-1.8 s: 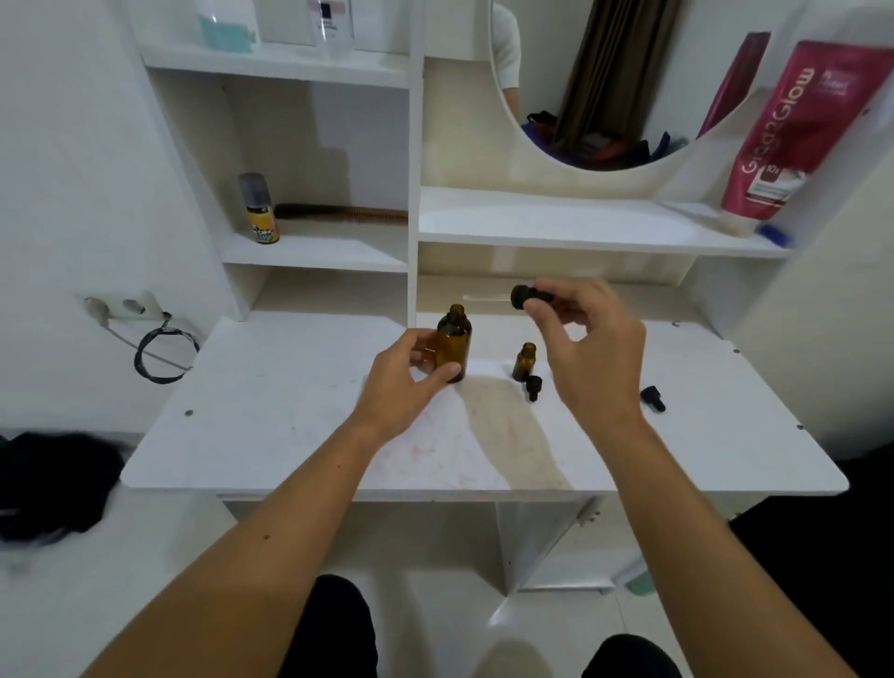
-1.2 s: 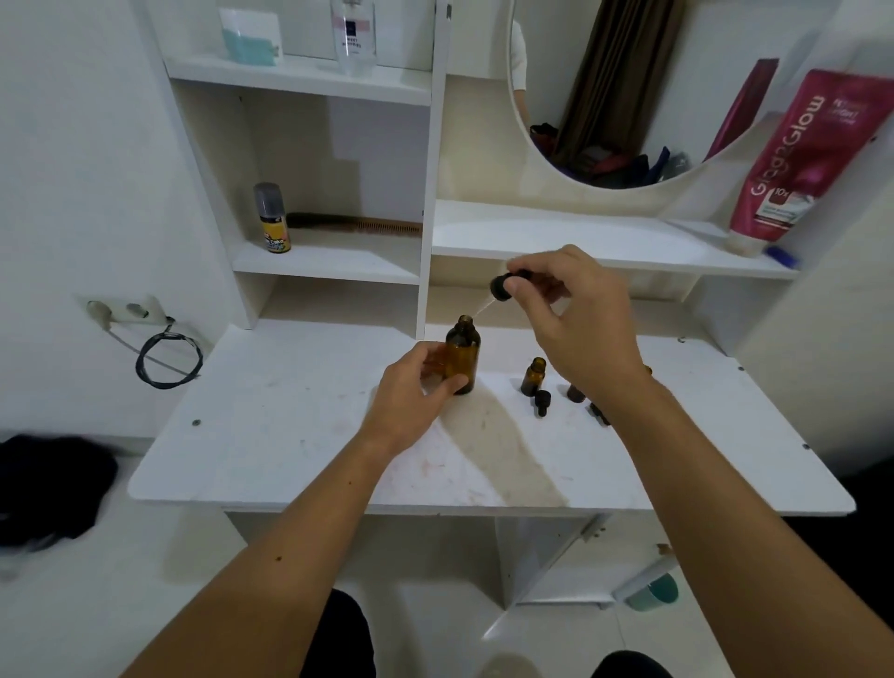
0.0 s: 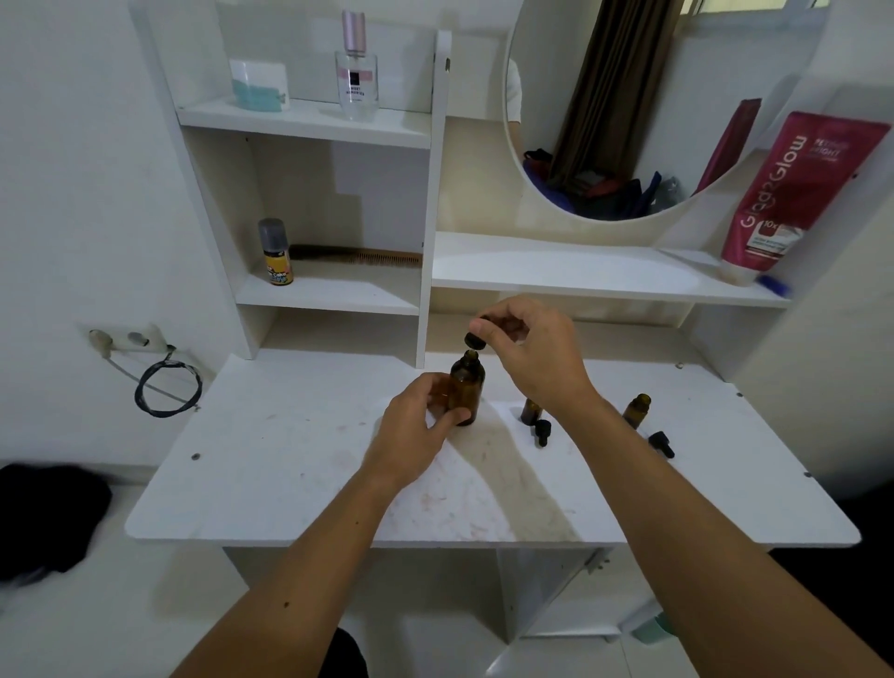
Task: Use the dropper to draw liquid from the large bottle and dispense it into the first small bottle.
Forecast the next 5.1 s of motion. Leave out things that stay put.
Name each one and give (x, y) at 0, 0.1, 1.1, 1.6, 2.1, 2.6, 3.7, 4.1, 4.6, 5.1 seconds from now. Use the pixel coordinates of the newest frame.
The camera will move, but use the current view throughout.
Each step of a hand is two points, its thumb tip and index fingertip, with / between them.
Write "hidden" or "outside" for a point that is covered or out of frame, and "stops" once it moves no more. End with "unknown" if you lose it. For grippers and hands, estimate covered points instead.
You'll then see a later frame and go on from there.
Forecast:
large glass dropper with black cap: (475, 340) (477, 335) (593, 346) (566, 362) (566, 358) (560, 311) (472, 344) (509, 286) (587, 325) (593, 350)
left hand: (466, 409)/(452, 382) (466, 408)/(450, 380) (547, 422)/(521, 385) (538, 406)/(532, 391) (537, 405)/(531, 391) (526, 442)/(505, 400) (475, 405)/(454, 377) (478, 408)/(446, 379) (522, 438)/(503, 415) (545, 414)/(525, 385)
right hand: (474, 322)/(478, 322) (476, 319)/(480, 319) (601, 332)/(606, 328) (572, 350)/(577, 352) (572, 345)/(570, 348) (574, 299)/(577, 290) (472, 325)/(475, 327) (521, 266)/(521, 260) (597, 310)/(600, 301) (602, 338)/(604, 331)

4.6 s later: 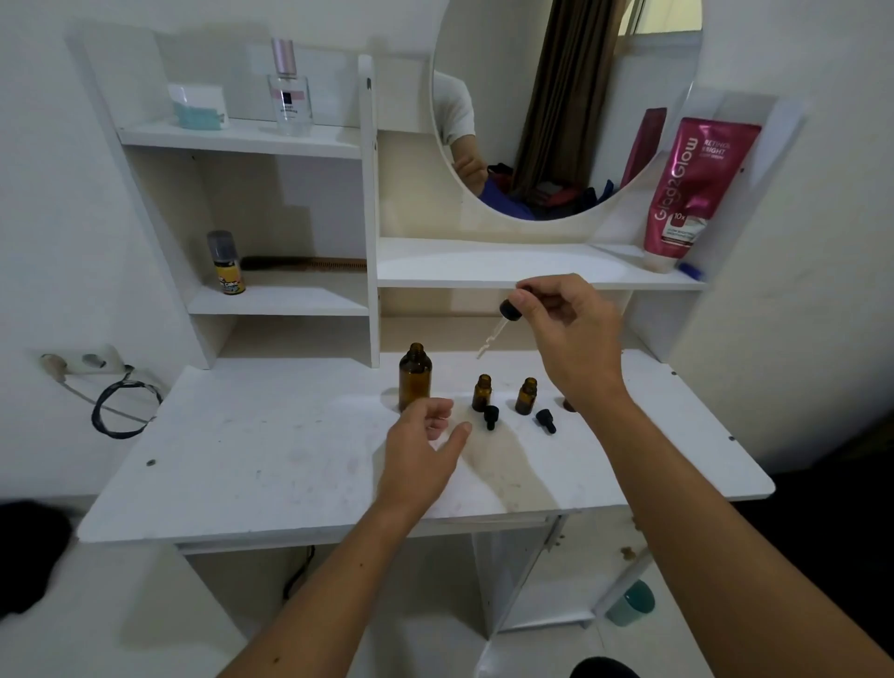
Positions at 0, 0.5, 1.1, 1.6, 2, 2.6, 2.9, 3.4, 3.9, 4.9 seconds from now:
large glass dropper with black cap: (511, 309) (523, 332) (502, 346) (504, 333) (489, 307) (424, 311) (414, 329) (416, 322) (477, 289) (497, 352)
left hand: (468, 421)/(450, 402) (492, 399)/(473, 374) (484, 396)/(481, 378) (481, 396)/(471, 375) (459, 421)/(445, 398) (424, 397)/(400, 371) (421, 395)/(403, 373) (420, 396)/(401, 374) (416, 407)/(381, 376) (485, 390)/(483, 376)
right hand: (517, 294)/(521, 287) (529, 322)/(530, 315) (503, 336)/(504, 338) (507, 324)/(509, 321) (498, 297)/(502, 289) (429, 299)/(432, 292) (415, 314)/(416, 314) (419, 308)/(421, 303) (486, 275)/(490, 266) (500, 339)/(500, 343)

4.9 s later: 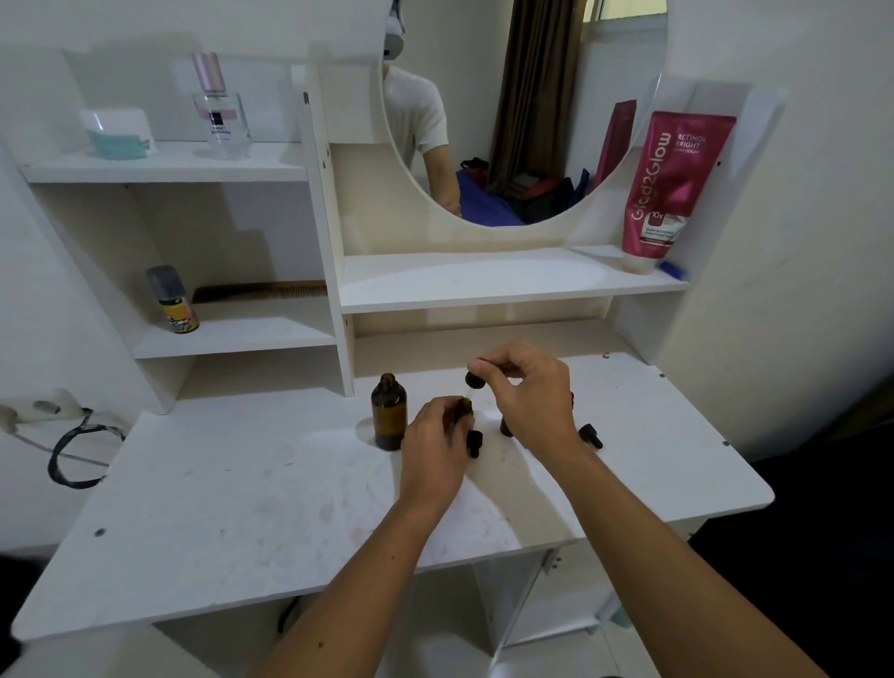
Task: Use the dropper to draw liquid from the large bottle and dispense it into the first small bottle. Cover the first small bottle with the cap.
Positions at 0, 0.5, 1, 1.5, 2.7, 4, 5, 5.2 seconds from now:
large glass dropper with black cap: (475, 379) (471, 382) (480, 342) (411, 319) (387, 374) stops
small black dropper cap: (474, 443) (474, 443) (474, 443) (474, 443) (474, 443) (503, 427) (481, 390) (466, 399)
left hand: (467, 415)/(464, 399) (467, 415)/(464, 401) (459, 435)/(446, 406) (394, 449)/(368, 425) (400, 432)/(361, 403) (464, 422)/(456, 400) (468, 426)/(460, 405) (467, 426)/(464, 407)
right hand: (478, 364)/(478, 367) (472, 368)/(471, 372) (480, 327)/(485, 320) (414, 302)/(419, 291) (411, 363)/(421, 343) (509, 436)/(512, 423) (495, 388)/(484, 381) (477, 391)/(462, 381)

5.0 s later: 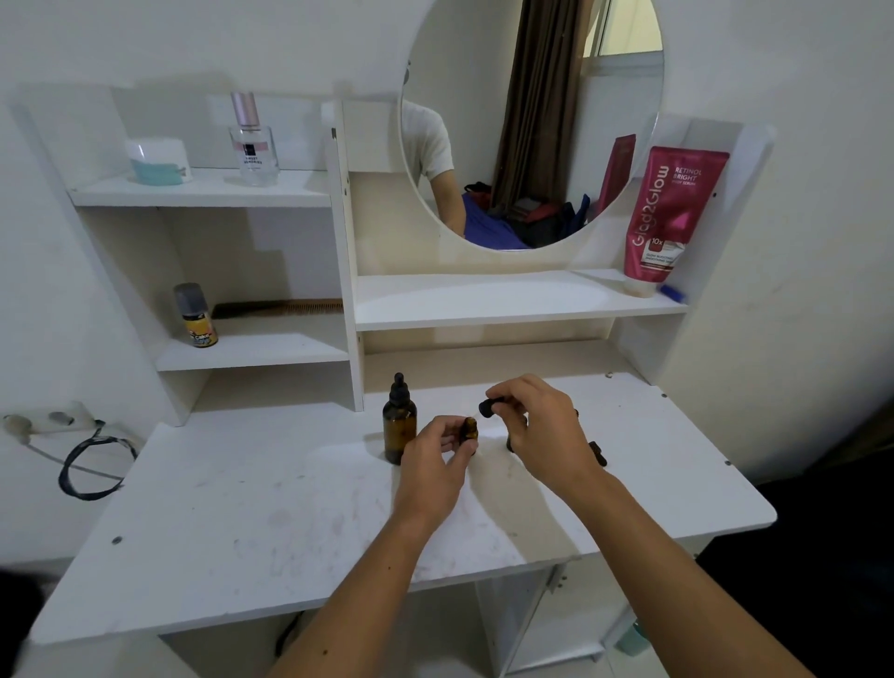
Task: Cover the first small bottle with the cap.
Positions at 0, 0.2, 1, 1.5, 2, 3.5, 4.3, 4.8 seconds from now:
small black dropper cap: (489, 407) (474, 415) (475, 413) (473, 416) (476, 417) (472, 418) (473, 418) hidden
left hand: (475, 442)/(468, 421) (475, 441)/(472, 423) (473, 441)/(472, 425) (473, 441)/(473, 425) (473, 442)/(474, 425) (471, 440)/(471, 423) (473, 448)/(459, 418) (408, 452)/(372, 427)
right hand: (503, 405)/(492, 397) (485, 407)/(470, 397) (468, 418)/(475, 406) (470, 420)/(472, 401) (469, 421)/(471, 406) (468, 421)/(473, 405) (465, 420)/(471, 398) (405, 387)/(408, 368)

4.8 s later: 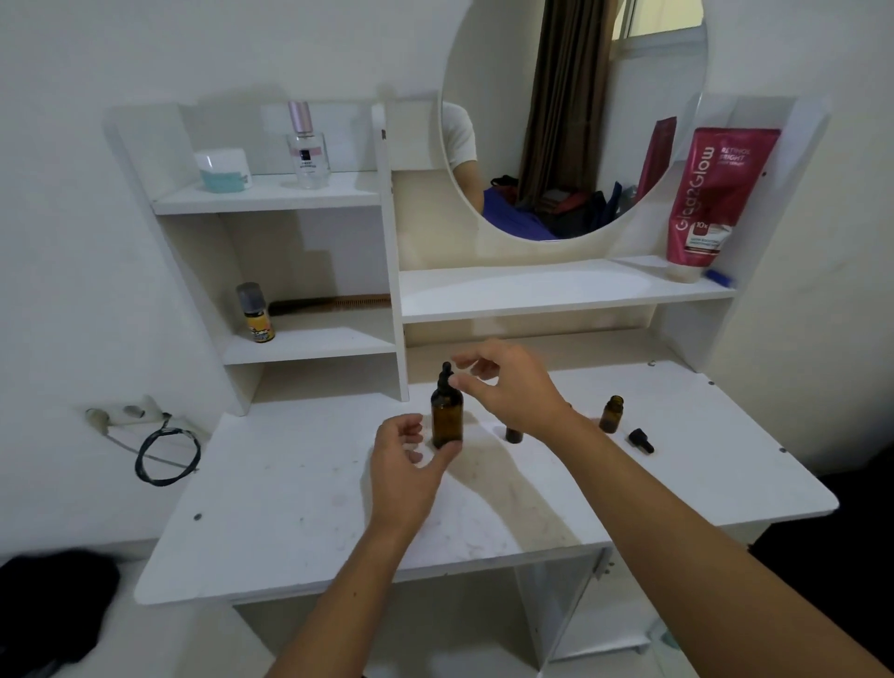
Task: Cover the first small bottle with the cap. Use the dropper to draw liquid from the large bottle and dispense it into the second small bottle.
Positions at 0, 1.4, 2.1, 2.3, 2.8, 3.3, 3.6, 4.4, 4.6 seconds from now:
large glass dropper with black cap: (447, 379) (517, 321) (596, 363) (587, 367) (583, 372) (598, 363) (596, 348) (468, 336) (446, 356)
left hand: (457, 438)/(420, 415) (472, 449)/(435, 432) (582, 443)/(551, 408) (571, 427)/(559, 408) (564, 419)/(560, 407) (569, 422)/(556, 403) (555, 442)/(542, 419) (465, 427)/(428, 401) (463, 427)/(434, 405)
right hand: (453, 375)/(454, 358) (527, 308)/(526, 298) (607, 351)/(606, 345) (596, 356)/(596, 350) (592, 360)/(589, 361) (610, 351)/(606, 345) (609, 339)/(608, 326) (477, 325)/(476, 313) (447, 342)/(447, 336)

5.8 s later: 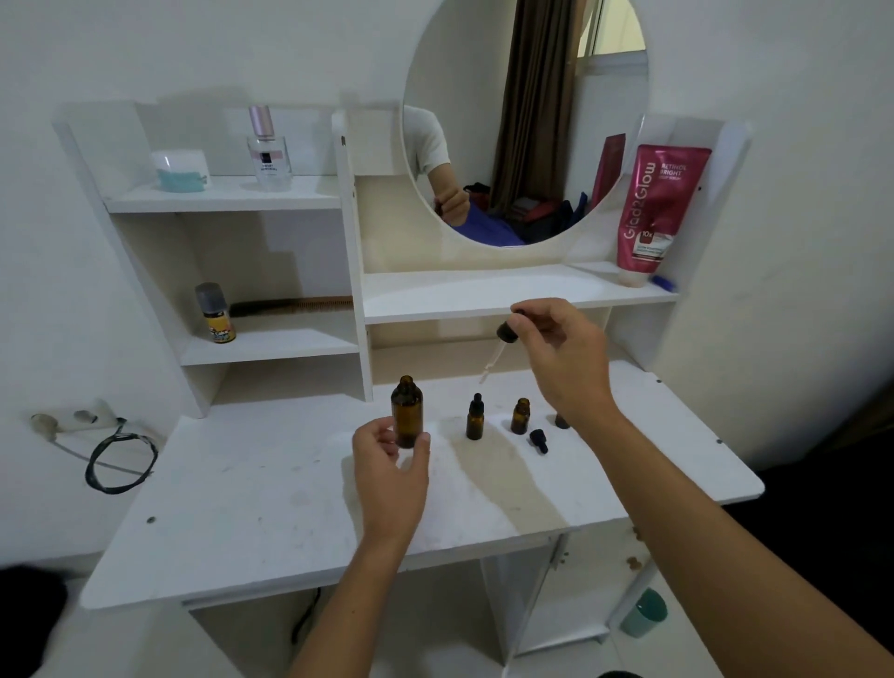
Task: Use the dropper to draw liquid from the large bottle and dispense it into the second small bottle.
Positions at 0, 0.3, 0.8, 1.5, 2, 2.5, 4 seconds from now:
large glass dropper with black cap: (507, 333) (556, 351) (548, 359) (534, 383) (538, 377) (493, 339) (404, 363)
left hand: (426, 433)/(393, 419) (501, 453)/(499, 432) (531, 436)/(517, 399) (524, 417)/(528, 407) (525, 422)/(509, 394) (489, 453)/(476, 432) (415, 421)/(388, 403)
right hand: (516, 319)/(517, 310) (566, 339)/(565, 329) (555, 349)/(555, 344) (538, 371)/(536, 375) (543, 366)/(540, 362) (500, 326)/(500, 316) (408, 350)/(406, 345)

